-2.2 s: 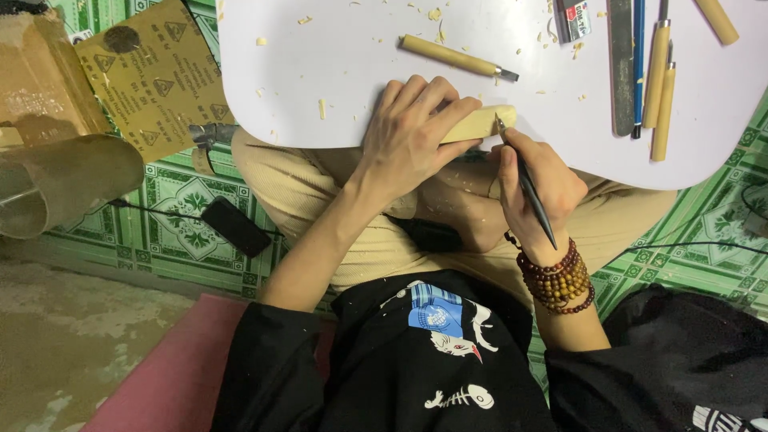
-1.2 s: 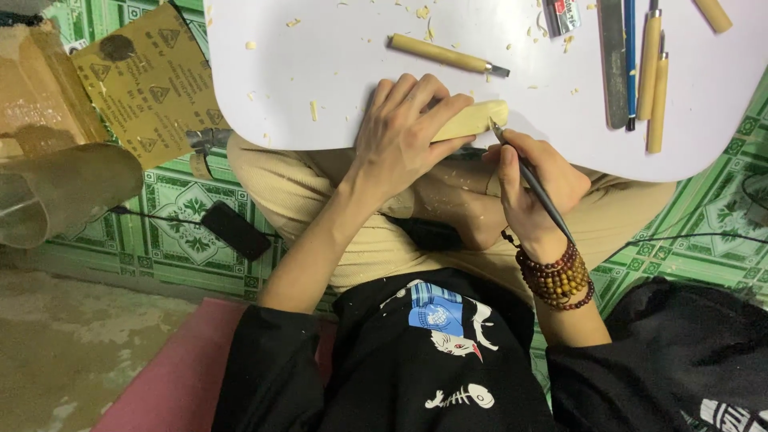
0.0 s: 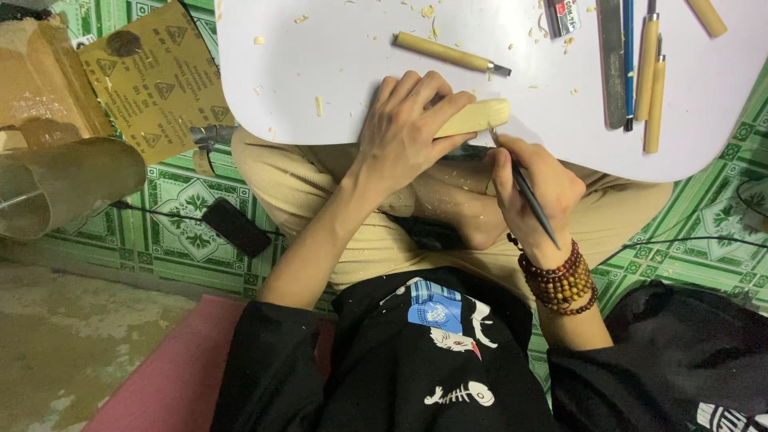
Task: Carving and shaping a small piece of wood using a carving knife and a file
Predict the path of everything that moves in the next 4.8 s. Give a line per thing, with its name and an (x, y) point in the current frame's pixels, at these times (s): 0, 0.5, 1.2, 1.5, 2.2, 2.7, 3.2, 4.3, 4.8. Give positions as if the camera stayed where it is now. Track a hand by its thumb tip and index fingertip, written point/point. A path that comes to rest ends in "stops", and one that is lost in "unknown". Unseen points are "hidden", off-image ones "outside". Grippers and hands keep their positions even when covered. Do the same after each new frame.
small pale wood block: (468, 119) (463, 103) (464, 109) (463, 106) (460, 109) (465, 113) (461, 114) stops
black-handled carving knife: (526, 190) (521, 187) (514, 184) (516, 169) (519, 141) (525, 158) (523, 148) (542, 153) (538, 152)
flat dark gray file: (611, 54) (619, 25) (477, 87) (469, 96) (476, 97) stops
left hand: (474, 131)/(469, 98) (466, 127)/(469, 73) (474, 127)/(476, 75) (472, 125)/(474, 81) stops
right hand: (503, 151)/(501, 137) (600, 102)/(606, 86) (495, 146)/(502, 129) (495, 141)/(505, 123) (490, 120)/(505, 92) (495, 143)/(498, 131) (495, 124)/(497, 107) (507, 119)/(507, 110) (502, 119)/(498, 114)

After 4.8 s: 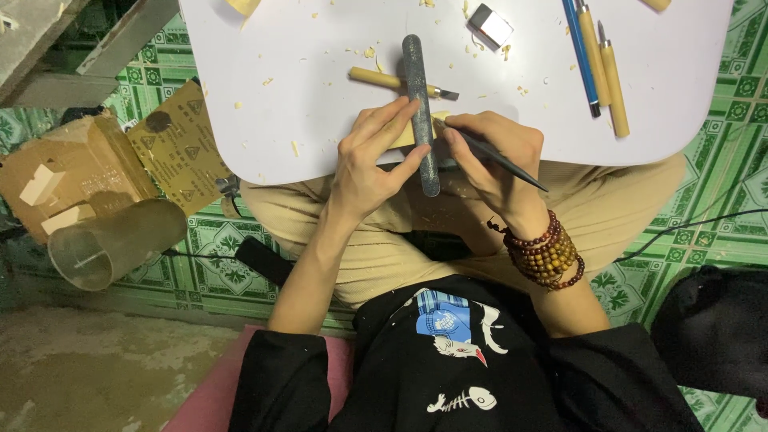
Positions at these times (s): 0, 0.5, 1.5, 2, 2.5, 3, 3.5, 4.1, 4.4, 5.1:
small pale wood block: (412, 132) (411, 131) (415, 128) (414, 128) (413, 127) (427, 126) (435, 125) (412, 127) (412, 127) (424, 125)
black-handled carving knife: (490, 152) (519, 130) (501, 154) (492, 156) (495, 151) (473, 169) (470, 188) (505, 171) (508, 161) (488, 171)
flat dark gray file: (421, 115) (421, 115) (421, 114) (422, 114) (424, 112) (424, 111) (425, 111) (394, 101) (328, 86) (324, 90)
left hand: (429, 146)/(417, 100) (429, 148)/(415, 102) (429, 146)/(416, 100) (431, 147)/(417, 100) (430, 148)/(419, 101) (431, 143)/(421, 99) (433, 143)/(420, 100) (400, 133)/(384, 87) (337, 116)/(318, 72) (432, 143)/(420, 109)
right hand: (449, 128)/(445, 124) (465, 107)/(459, 107) (475, 124)/(470, 98) (453, 129)/(450, 120) (455, 119)/(446, 119) (445, 127)/(438, 131) (448, 148)/(440, 143) (476, 141)/(469, 133) (476, 134)/(473, 121) (455, 141)/(455, 132)

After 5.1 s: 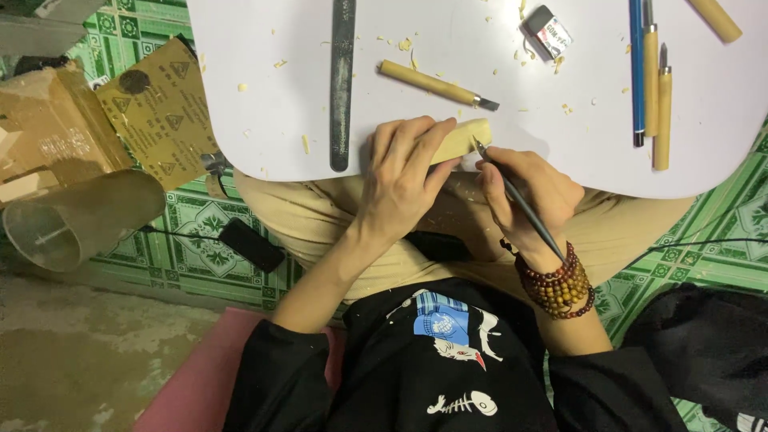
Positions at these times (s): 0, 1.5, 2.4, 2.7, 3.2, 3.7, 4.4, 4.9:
black-handled carving knife: (520, 200) (494, 210) (512, 206) (506, 210) (507, 226) (530, 209) (502, 192) (498, 197)
right hand: (486, 163)/(488, 152) (473, 168)/(472, 157) (483, 160)/(481, 153) (482, 168)/(477, 160) (478, 183)/(477, 176) (493, 170)/(493, 160) (473, 147)/(475, 140) (472, 146)/(474, 139)

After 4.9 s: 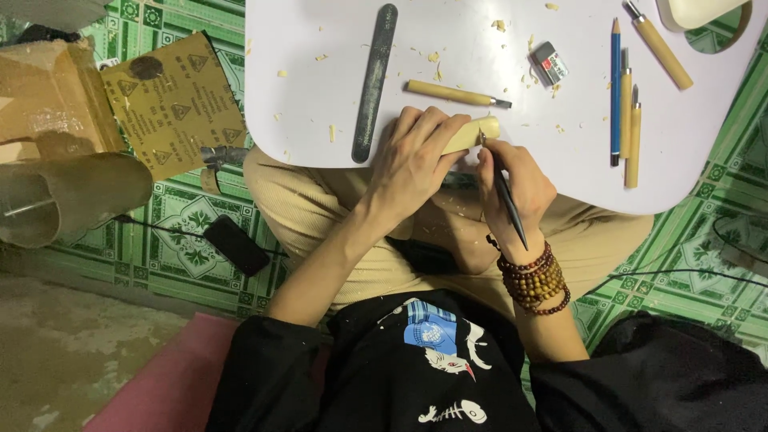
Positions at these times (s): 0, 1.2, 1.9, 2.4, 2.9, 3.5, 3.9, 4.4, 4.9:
small pale wood block: (466, 136) (467, 175) (497, 209) (489, 211) (492, 211) (490, 207) (490, 211) stops
black-handled carving knife: (504, 192) (563, 162) (595, 195) (532, 228) (520, 223) (512, 209) (511, 217) stops
left hand: (462, 151)/(469, 120) (481, 196)/(465, 164) (506, 229)/(505, 176) (509, 241)/(495, 191) (516, 236)/(500, 197) (521, 225)/(503, 196) (517, 231)/(503, 197) (522, 233)/(499, 208) (522, 233)/(501, 195)
right hand: (484, 146)/(486, 140) (569, 135)/(563, 117) (606, 175)/(618, 174) (534, 228)/(531, 212) (525, 229)/(518, 209) (518, 219)/(512, 196) (516, 223)/(508, 206) (523, 222)/(512, 204) (525, 226)/(513, 211)

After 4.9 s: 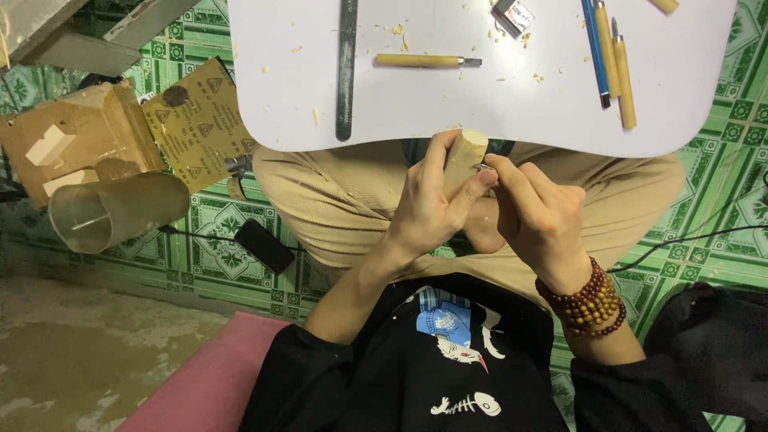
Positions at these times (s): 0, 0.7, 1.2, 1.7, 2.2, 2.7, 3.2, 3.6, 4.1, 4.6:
black-handled carving knife: (485, 168) (482, 168) (481, 168) (484, 166) (487, 165) (491, 164) (494, 162) (496, 161) (499, 159) (515, 175)
left hand: (492, 177)/(470, 145) (488, 173)/(465, 151) (489, 174)/(466, 154) (493, 173)/(469, 155) (489, 168)/(466, 152) (468, 161)/(478, 145) (490, 175)/(479, 146) (494, 176)/(475, 159) (502, 174)/(478, 161) (470, 168)/(482, 143)

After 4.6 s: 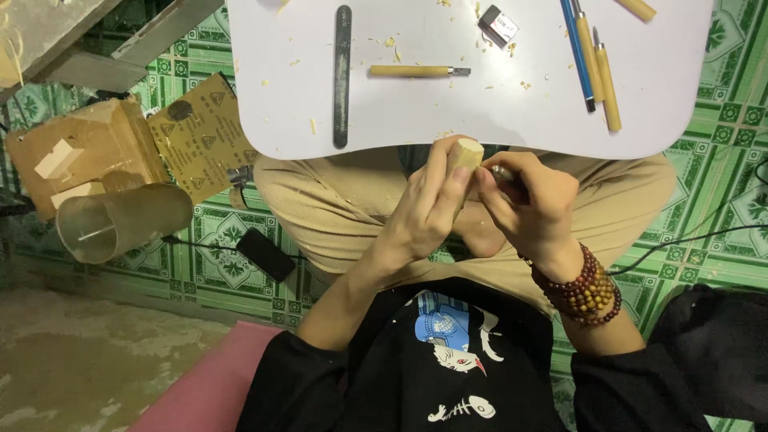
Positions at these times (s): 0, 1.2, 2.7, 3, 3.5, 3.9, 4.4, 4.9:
small pale wood block: (462, 164) (448, 166) (444, 171) (447, 165) (453, 158) (465, 158) (461, 140) (466, 128)
black-handled carving knife: (504, 175) (476, 163) (485, 154) (479, 161) (488, 162) (500, 149) (502, 141) (493, 144)
left hand: (459, 169)/(470, 145) (476, 173)/(469, 146) (440, 158)/(457, 144) (443, 167)/(452, 139) (478, 176)/(464, 144) (493, 160)/(477, 145) (473, 149)/(468, 122) (473, 142)/(474, 103)
right hand: (478, 169)/(484, 164) (485, 169)/(481, 170) (488, 157)/(482, 156) (482, 171)/(478, 164) (496, 168)/(492, 164) (505, 157)/(503, 153) (506, 148)/(501, 144) (499, 150)/(497, 146)

